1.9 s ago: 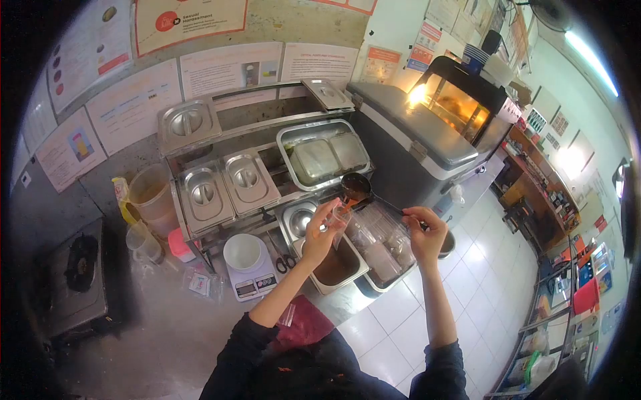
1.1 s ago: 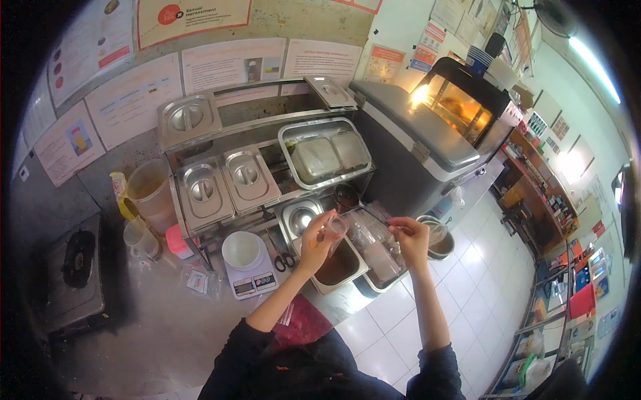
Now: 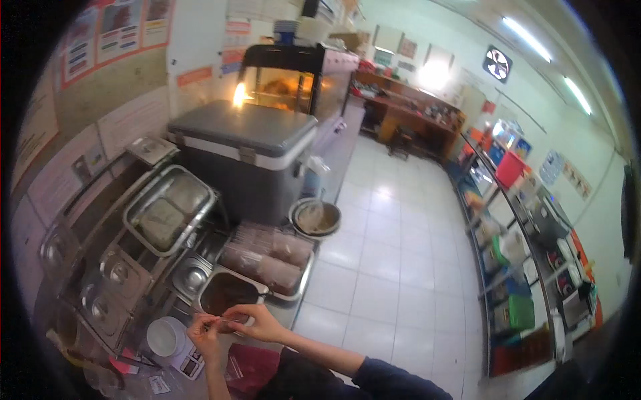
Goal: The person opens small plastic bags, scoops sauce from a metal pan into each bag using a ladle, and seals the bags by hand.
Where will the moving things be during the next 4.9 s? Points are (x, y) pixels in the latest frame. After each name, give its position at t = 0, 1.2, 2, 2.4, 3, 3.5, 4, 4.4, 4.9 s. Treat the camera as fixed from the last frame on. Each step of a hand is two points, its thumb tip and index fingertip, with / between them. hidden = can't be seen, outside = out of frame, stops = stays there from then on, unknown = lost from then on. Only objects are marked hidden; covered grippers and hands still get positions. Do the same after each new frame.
small clear zip bag: (224, 326) (236, 344) hidden hidden hidden hidden hidden hidden hidden
small clear zip bag: hidden hidden (211, 372) (212, 363) (224, 352) (230, 358) (225, 355) (222, 356) (217, 342)
left hand: (218, 317)/(216, 317) (220, 341)/(220, 340) (214, 377)/(209, 380) (202, 357)/(198, 360) (217, 359)/(209, 352) (227, 358)/(225, 357) (216, 355)/(214, 360) (209, 354)/(209, 354) (201, 353)/(201, 352)
right hand: (233, 323)/(226, 315) (251, 332)/(243, 327) (297, 242)/(297, 233) (237, 341)/(226, 331) (231, 344)/(228, 342) (232, 357)/(234, 354) (230, 348)/(232, 344) (227, 357)/(223, 353) (228, 328)/(225, 326)

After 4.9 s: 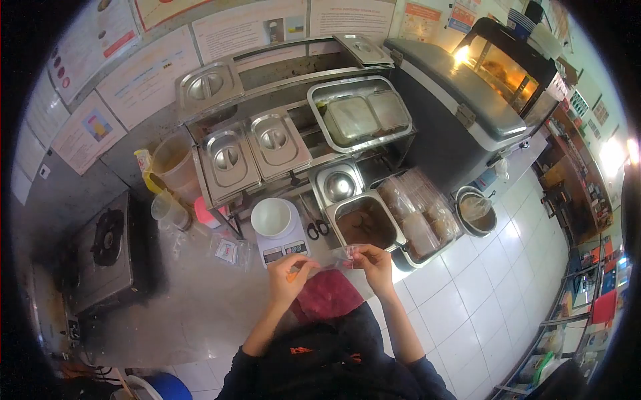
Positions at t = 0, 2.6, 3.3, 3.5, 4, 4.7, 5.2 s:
black ladle: (377, 231) hidden (393, 217) (407, 204) (434, 176) (414, 160) (414, 159)
small clear zip bag: (334, 260) hidden (327, 223) (346, 216) (370, 210) (370, 191) (374, 186)
left hand: (311, 260)/(311, 259) (280, 257)/(278, 233) (330, 225)/(329, 203) (349, 215)/(347, 192) (375, 203)/(374, 183) (375, 188)/(372, 166) (378, 181)/(373, 157)
right hand: (353, 254)/(351, 250) (388, 225)/(387, 225) (422, 228)/(421, 224) (438, 221)/(437, 215) (472, 199)/(467, 192) (457, 186)/(453, 176) (456, 190)/(452, 178)

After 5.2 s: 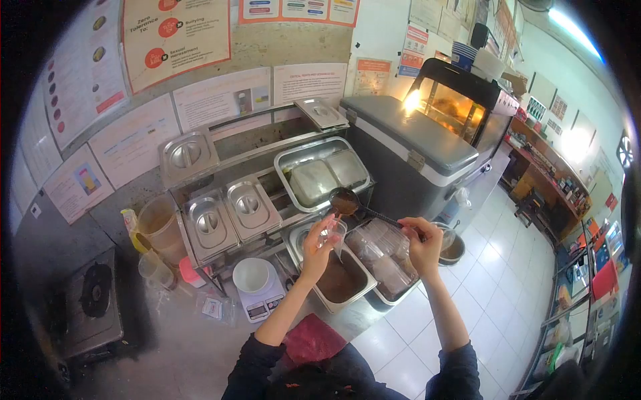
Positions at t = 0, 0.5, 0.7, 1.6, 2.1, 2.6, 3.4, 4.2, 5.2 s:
black ladle: (367, 210) (371, 206) (372, 209) (357, 244) (350, 282) stops
small clear zip bag: (337, 238) (340, 237) (341, 239) (308, 261) (316, 297) (341, 301) (332, 315) (409, 263) hidden
small clear zip bag: hidden hidden hidden hidden hidden hidden hidden (277, 343) (333, 300)
left hand: (339, 233)/(333, 213) (344, 232)/(337, 213) (345, 232)/(338, 212) (311, 264)/(305, 246) (316, 293)/(310, 274) (337, 291)/(338, 289) (328, 301)/(329, 302) (282, 345)/(277, 334) (324, 301)/(325, 298)
right hand: (407, 229)/(401, 220) (413, 228)/(408, 221) (413, 230)/(409, 222) (387, 265)/(384, 259) (329, 299)/(331, 285) (348, 300)/(349, 291) (338, 311)/(338, 307) (415, 264)/(414, 261) (345, 302)/(342, 298)

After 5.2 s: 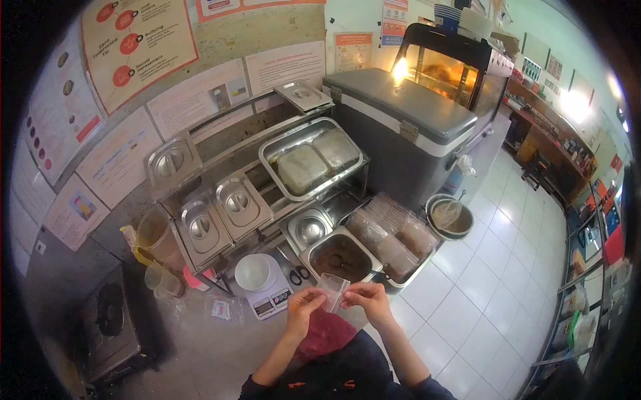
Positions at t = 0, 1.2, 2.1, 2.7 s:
small clear zip bag: (333, 292) (318, 316) (335, 285) (317, 308)
left hand: (323, 295)/(325, 291) (311, 314)/(305, 315) (323, 311)/(322, 299) (305, 292)/(314, 291)
right hand: (346, 293)/(342, 289) (329, 318)/(330, 313) (341, 283)/(340, 283) (330, 303)/(328, 301)

